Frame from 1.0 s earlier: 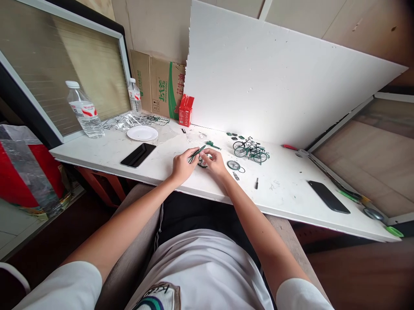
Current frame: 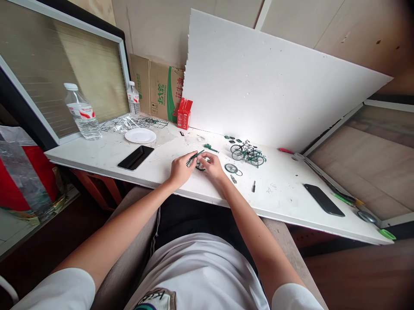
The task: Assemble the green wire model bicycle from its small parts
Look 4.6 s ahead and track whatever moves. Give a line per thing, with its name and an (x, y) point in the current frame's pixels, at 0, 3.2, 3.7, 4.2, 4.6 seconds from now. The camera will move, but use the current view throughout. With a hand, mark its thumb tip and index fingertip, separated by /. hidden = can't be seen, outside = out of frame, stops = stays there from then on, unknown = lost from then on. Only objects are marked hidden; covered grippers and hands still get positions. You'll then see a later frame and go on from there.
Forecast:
partly assembled green model bicycle frame with wheel: (195, 158) (196, 158) (196, 159) (197, 158) (204, 166)
left hand: (196, 159)/(199, 151) (198, 160)/(200, 153) (198, 160)/(199, 154) (198, 160)/(201, 153) (202, 167)/(210, 159)

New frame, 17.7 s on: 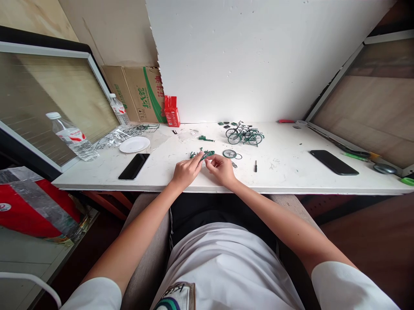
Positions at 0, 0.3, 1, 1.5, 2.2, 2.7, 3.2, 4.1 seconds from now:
left hand: (201, 162)/(204, 152) (201, 162)/(204, 152) (201, 162)/(204, 152) (201, 162)/(205, 152) (201, 163)/(205, 153) (202, 161)/(205, 151) (210, 160)/(211, 150) (214, 159)/(216, 153)
right hand: (206, 160)/(206, 162) (205, 159)/(207, 163) (205, 159)/(207, 163) (207, 161)/(206, 161) (206, 162)/(208, 163) (206, 157)/(209, 161) (216, 153)/(212, 151) (216, 152)/(212, 151)

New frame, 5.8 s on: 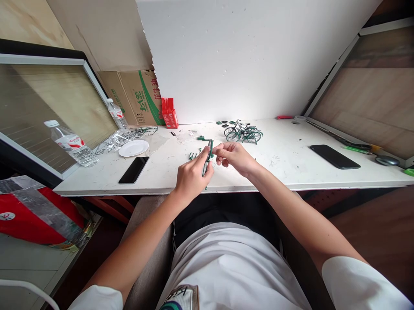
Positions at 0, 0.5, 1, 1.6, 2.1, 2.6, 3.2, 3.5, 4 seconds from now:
partly assembled green model bicycle frame with wheel: (208, 157) (206, 157) (207, 156) (207, 158) (206, 158) (205, 157) (207, 155) (200, 160) (193, 157)
left hand: (209, 163)/(211, 146) (207, 162)/(208, 146) (209, 161)/(212, 156) (209, 162)/(213, 160) (209, 162)/(212, 155) (209, 164)/(210, 150) (205, 164)/(208, 149) (207, 161)/(205, 152) (194, 144)/(194, 147)
right hand: (212, 150)/(215, 157) (211, 150)/(213, 155) (216, 153)/(212, 153) (214, 155)/(212, 156) (213, 154)/(209, 155) (210, 153)/(208, 154) (209, 152)/(208, 156) (206, 156)/(204, 157) (226, 147)/(214, 144)

